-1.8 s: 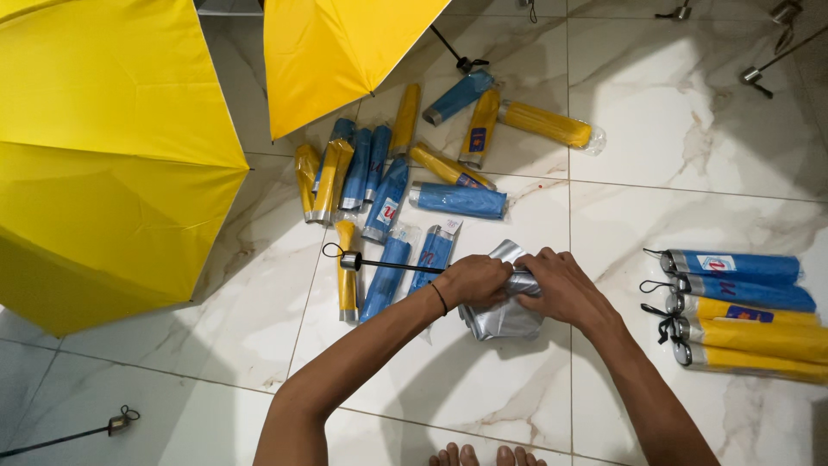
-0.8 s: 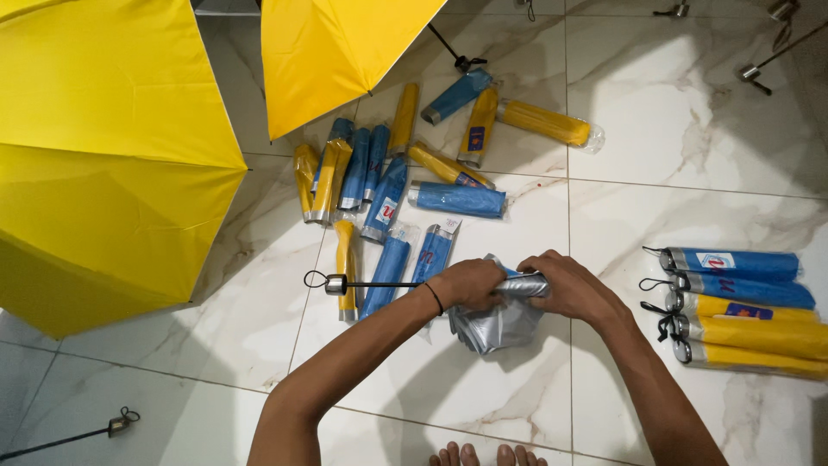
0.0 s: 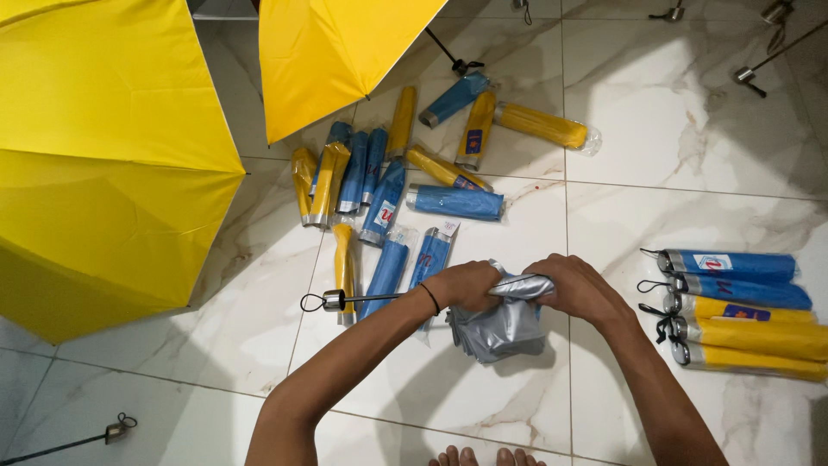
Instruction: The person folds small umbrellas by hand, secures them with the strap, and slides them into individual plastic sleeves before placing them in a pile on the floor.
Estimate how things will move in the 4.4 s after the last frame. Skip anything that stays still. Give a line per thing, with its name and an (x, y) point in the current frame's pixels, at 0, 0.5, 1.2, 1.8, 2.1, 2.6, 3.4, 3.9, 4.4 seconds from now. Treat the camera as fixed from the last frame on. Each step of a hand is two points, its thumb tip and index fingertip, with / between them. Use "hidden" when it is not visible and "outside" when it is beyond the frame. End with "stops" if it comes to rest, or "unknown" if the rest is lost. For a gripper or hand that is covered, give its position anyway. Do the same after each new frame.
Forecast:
blue and silver folding umbrella: (510, 293) (514, 253) (529, 242) (540, 246) (536, 243) (512, 221) (473, 199) (466, 210) (468, 221)
left hand: (502, 301)/(491, 295) (496, 272)/(483, 270) (506, 256)/(503, 255) (517, 284)/(517, 251) (505, 261)/(508, 250) (493, 242)/(488, 236) (466, 217)/(471, 220) (448, 201)/(450, 201) (439, 202)/(434, 203)
right hand: (535, 302)/(523, 280) (540, 250)/(546, 255) (540, 234)/(544, 242) (557, 215)/(561, 238) (571, 202)/(576, 239) (522, 249)/(535, 222) (480, 252)/(483, 253) (482, 256)/(482, 262) (493, 253)/(496, 267)

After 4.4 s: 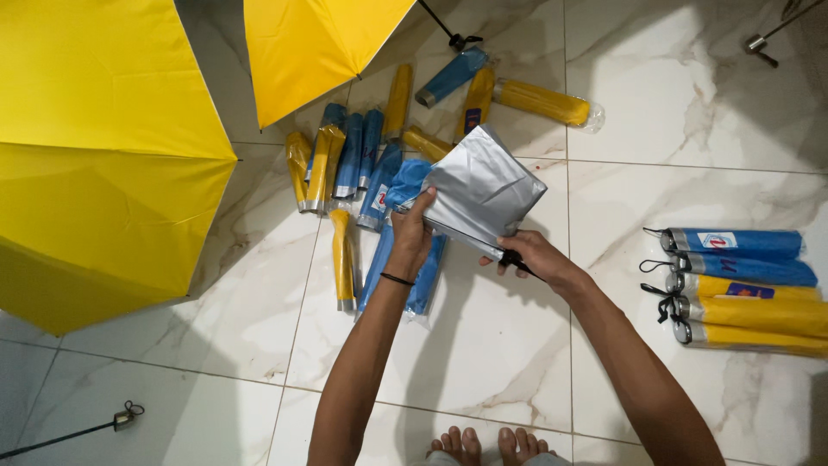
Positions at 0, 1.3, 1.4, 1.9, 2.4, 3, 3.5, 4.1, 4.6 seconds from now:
blue and silver folding umbrella: (466, 205) (469, 211) (469, 212) (464, 217) (435, 197) (483, 209) (508, 219) (522, 219) (528, 214)
left hand: (436, 186)/(431, 187) (435, 203)/(425, 198) (438, 207)/(433, 211) (431, 209)/(430, 203) (410, 191)/(400, 187) (463, 220)/(451, 202) (504, 247)/(495, 253) (511, 251)/(500, 256) (498, 259)/(440, 244)
right hand: (492, 237)/(495, 251) (498, 245)/(496, 247) (497, 248)/(495, 250) (489, 251)/(492, 249) (483, 252)/(481, 251) (529, 213)/(526, 210) unknown

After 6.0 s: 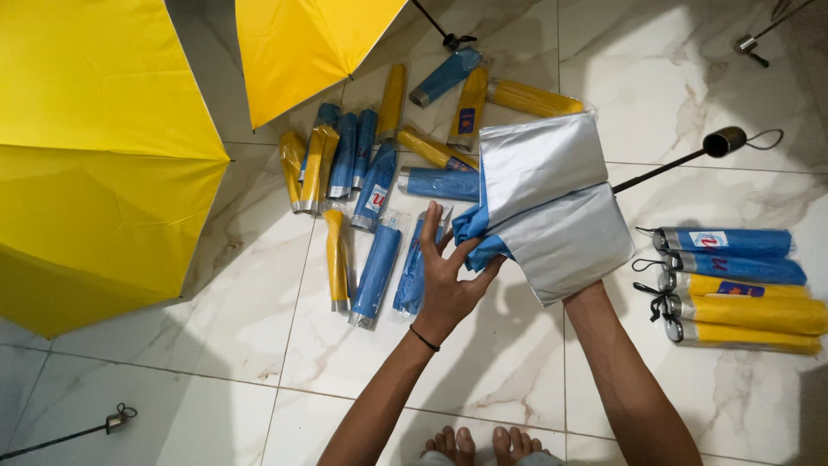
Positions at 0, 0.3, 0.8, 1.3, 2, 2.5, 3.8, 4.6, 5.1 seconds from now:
blue and silver folding umbrella: (537, 214) (533, 216) (519, 216) (495, 213) (497, 214) (516, 216) (554, 274) (495, 272) (491, 267)
left hand: (502, 255)/(480, 243) (494, 258)/(486, 247) (478, 247)/(443, 245) (460, 210)/(444, 222) (465, 205)/(447, 193) (490, 257)/(459, 183) (503, 263)/(522, 262) (490, 280)/(491, 272) (488, 280)/(486, 274)

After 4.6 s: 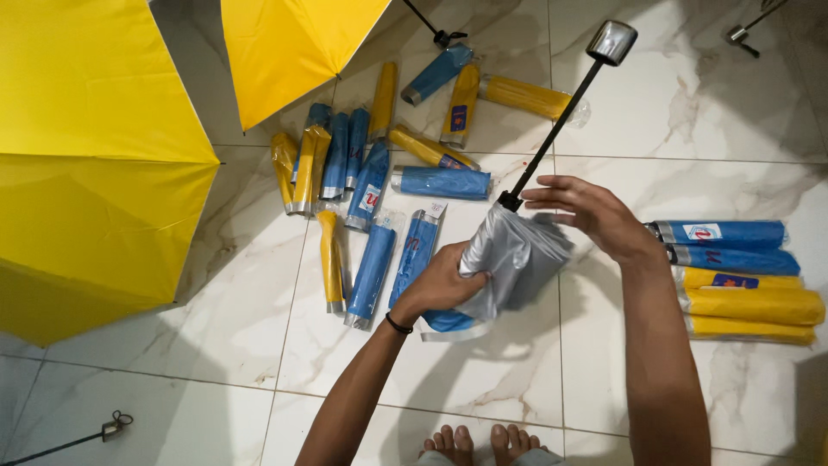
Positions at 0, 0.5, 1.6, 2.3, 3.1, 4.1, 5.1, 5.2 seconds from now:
blue and silver folding umbrella: (489, 269) (485, 264) (503, 267) (503, 254) (511, 249) (517, 257) (482, 243) (484, 250)
left hand: (484, 278)/(485, 269) (482, 278)/(480, 271) (498, 289)/(491, 289) (489, 284)/(477, 276) (505, 276)/(495, 267) (513, 293)/(506, 297) (442, 267)/(444, 254) (449, 266)/(450, 258)
right hand: (570, 194)/(539, 180) (499, 244)/(498, 243) (522, 236)/(519, 235) (521, 236)/(518, 214) (531, 212)/(533, 192) (524, 228)/(518, 206) (533, 265)/(544, 202) (521, 280)/(509, 228)

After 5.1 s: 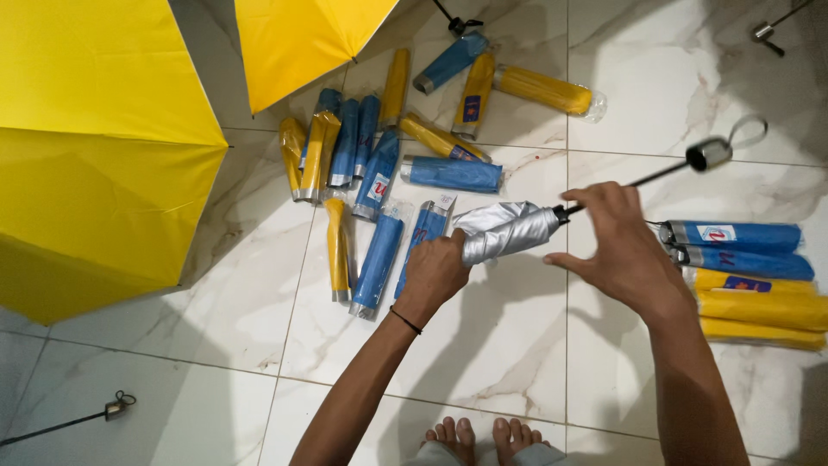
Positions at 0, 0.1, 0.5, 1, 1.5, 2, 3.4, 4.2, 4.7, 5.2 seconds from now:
left hand: (453, 261)/(455, 248) (460, 260)/(461, 252) (457, 265)/(462, 240) (472, 267)/(477, 243) (468, 227)/(472, 227) (463, 213)/(466, 220) (464, 288)/(479, 208) (475, 221)/(478, 222) (467, 221)/(469, 223) (456, 234)/(456, 232)
right hand: (549, 262)/(563, 199) (536, 277)/(525, 224) (525, 266)/(517, 257) (527, 262)/(518, 249) (528, 241)/(524, 246) (524, 241)/(520, 248) (528, 243)/(520, 238) (533, 244)/(529, 248) (510, 236)/(510, 244) (500, 228)/(506, 236)

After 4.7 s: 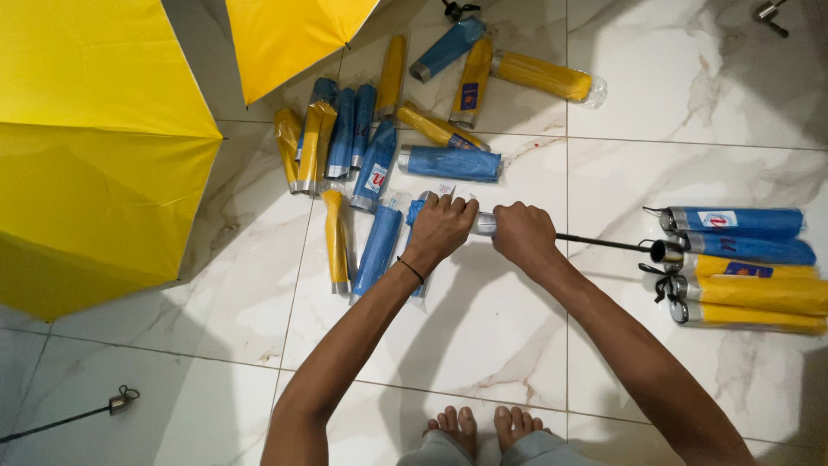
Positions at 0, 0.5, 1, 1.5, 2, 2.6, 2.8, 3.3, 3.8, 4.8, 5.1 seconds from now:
blue and silver folding umbrella: (483, 223) (475, 225) (474, 233) (500, 211) (514, 206) (514, 207) (513, 209) (506, 211) (490, 216) (466, 251) (464, 249)
left hand: (463, 209)/(466, 212) (452, 223)/(452, 221) (457, 210)/(455, 217) (504, 233)/(489, 227) (495, 211)/(501, 213) (490, 212)/(501, 216) (492, 218)/(500, 215) (516, 230)/(503, 221) (506, 228)/(477, 198) (480, 245)/(469, 240) (483, 232)/(480, 227)
right hand: (507, 224)/(507, 232) (497, 216)/(503, 224) (495, 250)/(499, 256) (487, 239)/(499, 247) (500, 246)/(522, 245) (503, 252)/(526, 250) (500, 252)/(524, 251) (496, 243)/(513, 253) (476, 261)/(493, 261) (470, 279)/(481, 283) (468, 280)/(485, 283)

